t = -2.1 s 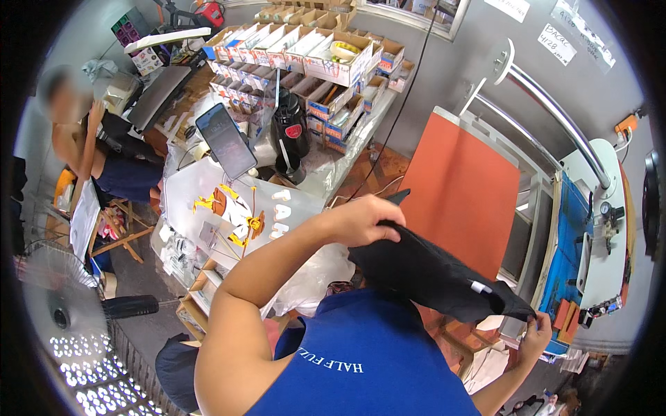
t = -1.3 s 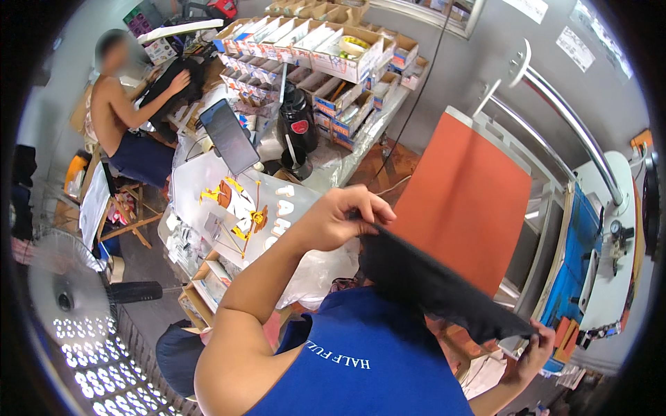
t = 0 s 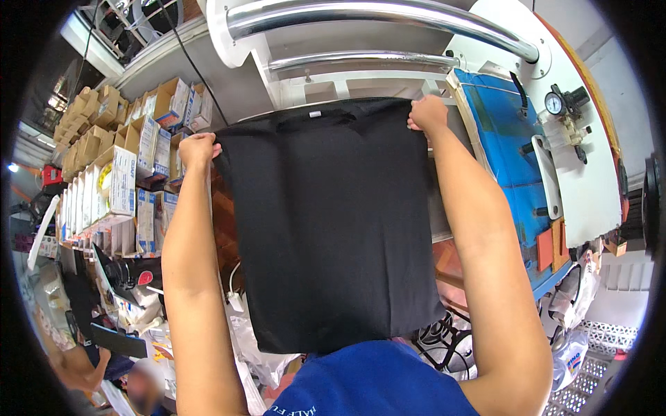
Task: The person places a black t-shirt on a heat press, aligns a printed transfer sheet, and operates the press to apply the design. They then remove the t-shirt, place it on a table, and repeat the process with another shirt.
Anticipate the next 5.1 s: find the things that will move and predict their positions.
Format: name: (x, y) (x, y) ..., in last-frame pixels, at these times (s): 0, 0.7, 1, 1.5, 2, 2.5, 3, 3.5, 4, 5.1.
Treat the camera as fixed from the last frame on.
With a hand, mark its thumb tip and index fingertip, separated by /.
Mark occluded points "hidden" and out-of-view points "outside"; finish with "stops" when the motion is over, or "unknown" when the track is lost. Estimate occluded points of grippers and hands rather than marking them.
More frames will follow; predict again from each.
black t-shirt: (333, 224) (333, 227) (333, 225) (333, 224) (333, 227) (331, 227) (339, 231) (329, 215) (327, 198) (329, 205)
left hand: (212, 134)/(214, 135) (310, 193)/(303, 162) (276, 314)/(262, 290) (248, 302)/(249, 301) (243, 294)/(252, 293) (246, 293)/(250, 293) (240, 296)/(249, 298) (269, 301)/(276, 300) (211, 157)/(227, 152) (218, 154)/(216, 156)
right hand: (410, 105)/(415, 111) (337, 181)/(346, 147) (407, 303)/(418, 276) (443, 265)/(438, 267) (441, 259)/(432, 260) (446, 257)/(437, 258) (446, 261)/(435, 263) (427, 270)/(416, 271) (418, 125)/(404, 125) (412, 130)/(426, 129)

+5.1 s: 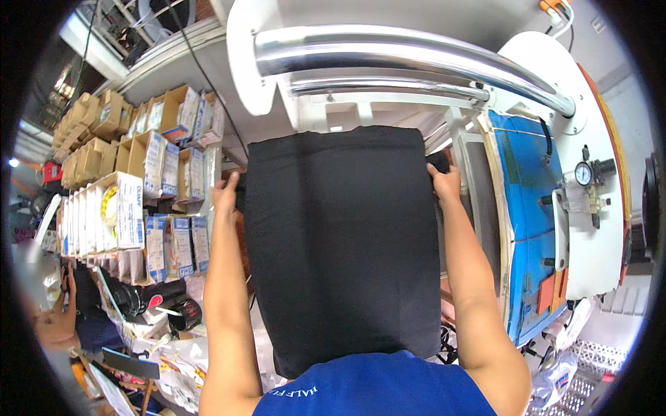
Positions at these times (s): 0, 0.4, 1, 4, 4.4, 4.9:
black t-shirt: (343, 239) (343, 243) (346, 252) (363, 296) stops
printed transfer sheet: (182, 372) (182, 372) (182, 372) outside (243, 327) (286, 283)
black-handled scissors: hidden hidden hidden (622, 200) (601, 321) (451, 369)
left hand: (229, 177)/(226, 177) (271, 181)/(261, 159) (264, 327)/(270, 325) unknown
right hand: (432, 165)/(445, 164) (388, 179)/(406, 151) (443, 301)/(437, 301) (624, 216)/(626, 207) (606, 317)/(615, 299) (447, 382)/(447, 364)

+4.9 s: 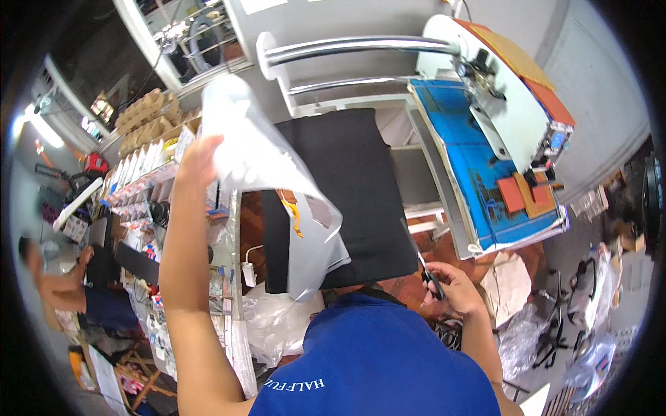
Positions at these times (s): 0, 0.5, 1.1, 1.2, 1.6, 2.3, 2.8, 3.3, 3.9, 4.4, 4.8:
printed transfer sheet: (276, 182) (292, 219) (290, 205) (288, 205) (311, 199) (311, 201) (308, 203) (310, 215) (298, 193) (285, 206) (284, 206)
black-handled scissors: (427, 270) (381, 296) (433, 265) (409, 264) (379, 264) (379, 256) (379, 248) (374, 200) (394, 214) (353, 179) (338, 186)
wide blank film offcut: hidden hidden hidden hidden hidden hidden hidden (400, 191) (396, 201) (305, 284) hidden
left hand: (220, 139)/(230, 129) (222, 219)/(231, 215) (298, 234)/(275, 218) (324, 226)/(303, 207) (359, 248)/(354, 224) (363, 248)/(370, 241) (361, 250)/(367, 243) (361, 273)/(368, 267) (390, 252)/(390, 233) (300, 304)/(301, 302) (267, 334)/(265, 335)
right hand: (427, 285)/(422, 267) (394, 308)/(386, 296) (430, 272)/(431, 258) (413, 279)/(411, 266) (379, 273)/(378, 270) (373, 258)/(373, 259) (374, 249)/(374, 250) (369, 201)/(370, 206) (405, 213)/(391, 210) (359, 189)/(349, 169) (355, 200)/(339, 179)

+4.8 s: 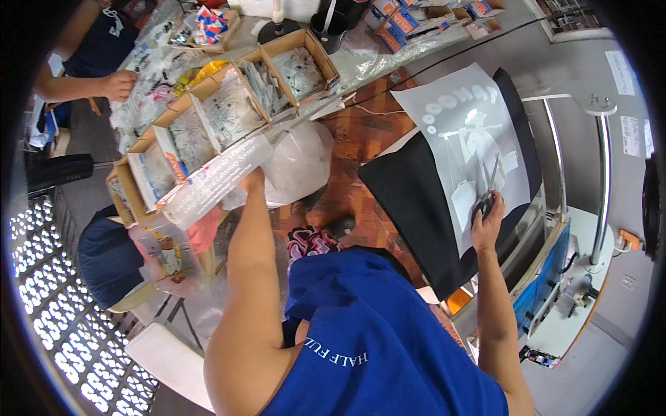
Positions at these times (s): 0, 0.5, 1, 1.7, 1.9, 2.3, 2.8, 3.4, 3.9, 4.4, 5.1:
printed transfer sheet: (473, 151) (488, 156) (515, 192) (505, 194) (503, 195) (505, 198) (513, 213) (512, 222) (515, 229) (516, 236) (508, 229)
black-handled scissors: (489, 190) (478, 196) (460, 281) (428, 281) (427, 275) (430, 276) (444, 268) (453, 262) (467, 251) (483, 239) (476, 247)
left hand: (252, 159)/(248, 156) (244, 175)/(235, 174) (467, 248)/(481, 235) (446, 249)/(452, 250) (445, 251)/(450, 250) (448, 253)/(456, 254) (455, 267)/(464, 267) (456, 274)/(464, 276) (456, 284)/(464, 285) (456, 292)/(465, 294) (446, 290)/(456, 292)
right hand: (480, 212)/(498, 192) (473, 212)/(490, 197) (450, 286)/(453, 278) (422, 290)/(419, 277) (421, 283)/(418, 272) (427, 281)/(423, 271) (445, 266)/(441, 259) (452, 264)/(449, 255) (467, 252)/(462, 245) (483, 237)/(475, 235) (475, 246)/(467, 245)

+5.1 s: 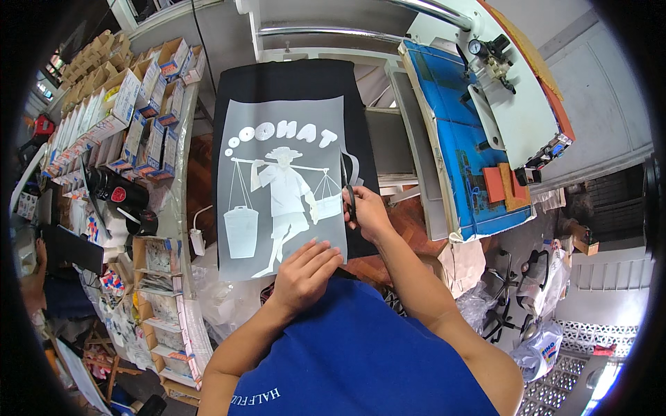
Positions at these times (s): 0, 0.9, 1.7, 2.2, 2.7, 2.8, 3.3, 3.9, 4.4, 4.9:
printed transfer sheet: (284, 187) (282, 192) (282, 204) (267, 182) (250, 175) (252, 174) (253, 177) (253, 184) (250, 191) (248, 203)
black-handled scissors: (348, 187) (347, 183) (345, 161) (382, 197) (340, 255) (343, 252) (335, 242) (332, 229) (334, 220) (329, 191)
left hand: (330, 265)/(338, 258) (331, 276)/(341, 267) (330, 299)/(337, 288) (270, 209)/(252, 187) (308, 220)/(311, 198) (308, 218)/(312, 205) (313, 219)/(318, 210) (315, 219)/(321, 210) (318, 224)/(324, 214) (313, 234)/(320, 226)
right hand: (344, 190)/(341, 195) (341, 185)/(339, 191) (340, 164)/(339, 168) (377, 205)/(375, 199) (346, 268)/(338, 265) (344, 265)/(338, 261) (331, 250)/(329, 247) (326, 235)/(326, 235) (327, 223)/(327, 222) (325, 191)/(325, 193)

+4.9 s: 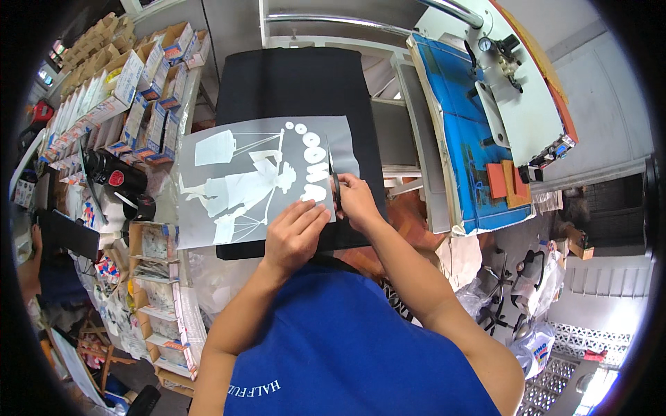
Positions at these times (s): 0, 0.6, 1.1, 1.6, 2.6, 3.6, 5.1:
printed transfer sheet: (252, 187) (255, 189) (260, 135) (260, 135) (283, 128) (283, 135) (291, 155)
black-handled scissors: (334, 179) (331, 160) (353, 192) (348, 127) (387, 208) (350, 232) (355, 193)
narrow film strip offcut: hidden (344, 150) (344, 150) (254, 273) hidden hidden hidden
left hand: (318, 222)/(325, 213) (315, 234)/(321, 224) (318, 172)/(307, 142) (243, 275)/(249, 279) (365, 190)/(364, 160) (336, 206)/(343, 201) (344, 225)/(350, 220)
right hand: (329, 179)/(329, 181) (324, 163)/(325, 164) (357, 202)/(347, 195) (342, 155)/(347, 125) (376, 219)/(387, 206) (347, 246)/(348, 230) (356, 201)/(351, 184)

